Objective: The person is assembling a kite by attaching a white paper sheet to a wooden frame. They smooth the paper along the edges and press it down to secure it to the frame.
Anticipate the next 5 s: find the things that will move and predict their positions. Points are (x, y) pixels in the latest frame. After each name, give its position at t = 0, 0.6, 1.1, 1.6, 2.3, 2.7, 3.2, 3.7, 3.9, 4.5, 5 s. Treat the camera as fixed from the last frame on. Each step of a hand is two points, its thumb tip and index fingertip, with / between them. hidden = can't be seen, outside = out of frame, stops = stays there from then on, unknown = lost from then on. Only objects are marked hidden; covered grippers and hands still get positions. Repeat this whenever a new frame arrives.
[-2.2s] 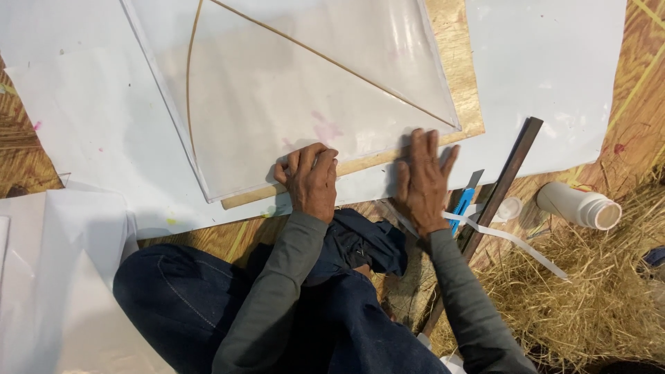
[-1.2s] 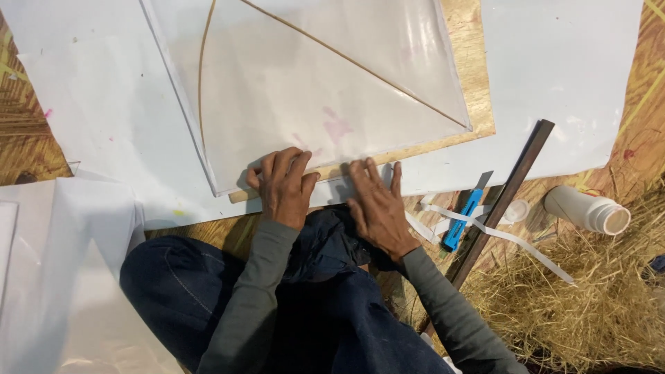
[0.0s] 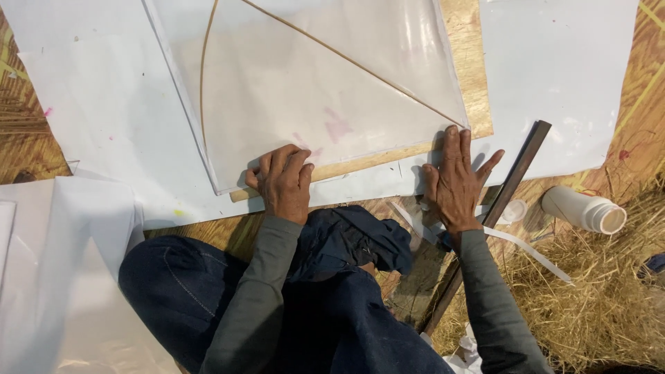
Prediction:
white paper kite with wooden frame: (310, 71) (314, 72) (318, 69) (324, 61) stops
left hand: (311, 162)/(307, 154) (217, 171)/(207, 157) (223, 175)/(218, 162) (241, 162)/(234, 149) (313, 163)/(303, 153) (308, 161)/(303, 153) (305, 158)/(302, 152) (303, 159)/(303, 153) (301, 155)/(302, 149) (246, 193)/(246, 173) (267, 192)/(258, 180)
right hand: (423, 163)/(448, 128) (354, 195)/(361, 163) (347, 188)/(349, 159) (349, 186)/(352, 157) (330, 190)/(325, 162) (329, 188)/(322, 161) (329, 186)/(323, 157) (374, 156)/(385, 120) (330, 176)/(333, 141) (334, 175)/(335, 146) (293, 178)/(292, 151)

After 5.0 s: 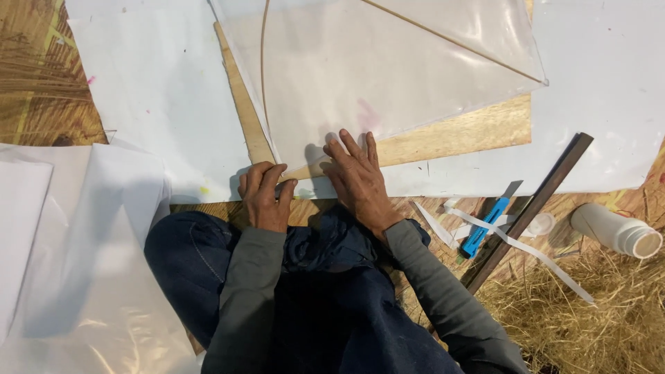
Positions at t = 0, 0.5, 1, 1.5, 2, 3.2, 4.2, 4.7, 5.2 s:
left hand: (294, 179)/(287, 166) (285, 172)/(284, 165) (295, 174)/(287, 166) (289, 169)/(281, 164) (287, 168)/(281, 165) (270, 182)/(267, 173) (285, 171)/(276, 162) (285, 171)/(277, 163) (275, 174)/(274, 167)
right hand: (324, 168)/(327, 140) (312, 160)/(317, 129) (311, 166)/(315, 134) (312, 158)/(316, 130) (311, 156)/(319, 129) (311, 167)/(312, 141) (290, 178)/(287, 151) (288, 176)/(284, 141) (291, 174)/(291, 124)

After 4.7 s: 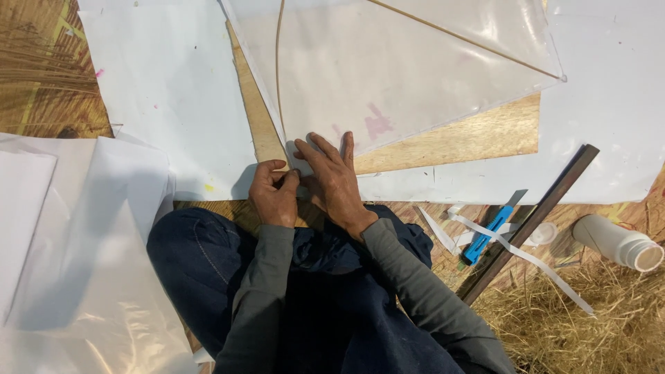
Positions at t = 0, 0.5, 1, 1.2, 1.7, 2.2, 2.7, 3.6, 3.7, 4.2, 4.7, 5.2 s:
white paper kite with wooden frame: (387, 58) (386, 58) (386, 58) (386, 58) (386, 58) (386, 58) (386, 58) (386, 58) (386, 58) (371, 61) (365, 51) (365, 51)
left hand: (292, 172)/(285, 164) (283, 174)/(282, 168) (287, 177)/(280, 169) (297, 174)/(282, 169) (293, 176)/(282, 171) (303, 175)/(285, 171) (300, 177)/(285, 172) (303, 175)/(286, 171) (301, 175)/(285, 171) (259, 167)/(251, 163) (346, 193)/(345, 164) (367, 192)/(339, 147)
right hand: (297, 177)/(295, 143) (300, 176)/(303, 125) (337, 165)/(339, 131) (343, 162)/(350, 132) (280, 135)/(274, 101) (438, 65)/(466, 26) (282, 138)/(297, 92) (577, 54)/(611, 22) (577, 71)/(612, 44) (529, 112)/(555, 92) (318, 105)/(333, 68) (469, 70)/(499, 28)

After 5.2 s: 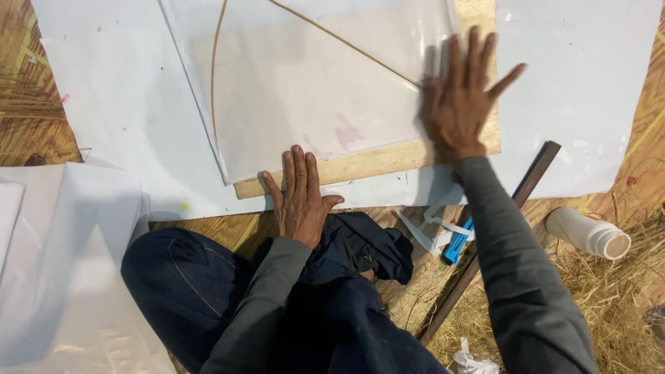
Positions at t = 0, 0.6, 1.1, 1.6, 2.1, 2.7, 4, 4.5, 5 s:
white paper kite with wooden frame: (320, 66) (320, 66) (320, 66) (313, 51) (306, 56) (312, 62) (302, 52) stops
left hand: (343, 199)/(310, 156) (317, 199)/(274, 163) (299, 198)/(243, 171) (222, 188)/(214, 178) (227, 182)/(221, 176) (230, 178)/(224, 173) (245, 178)/(227, 181) (246, 176)/(227, 179) (226, 180)/(226, 178)
right hand: (427, 74)/(452, 34) (464, 74)/(487, 39) (464, 99)/(474, 57) (525, 126)/(526, 96) (475, 190)/(486, 167) (354, 273)/(349, 240) (266, 238)/(249, 205) (420, 170)/(438, 129) (448, 190)/(477, 167)

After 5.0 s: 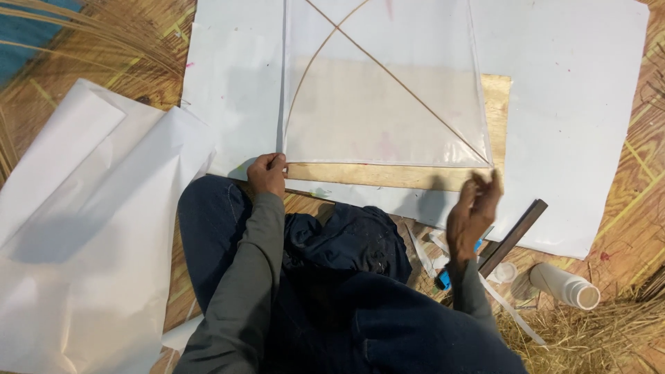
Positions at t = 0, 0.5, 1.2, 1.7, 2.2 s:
left hand: (282, 154)/(280, 155) (280, 153)/(280, 154) (283, 156)/(281, 155) (295, 160)/(283, 160) (297, 160)/(283, 160)
right hand: (462, 184)/(485, 172) (341, 244)/(341, 212) (346, 218)/(351, 195) (331, 196)/(335, 168) (383, 170)/(392, 144)

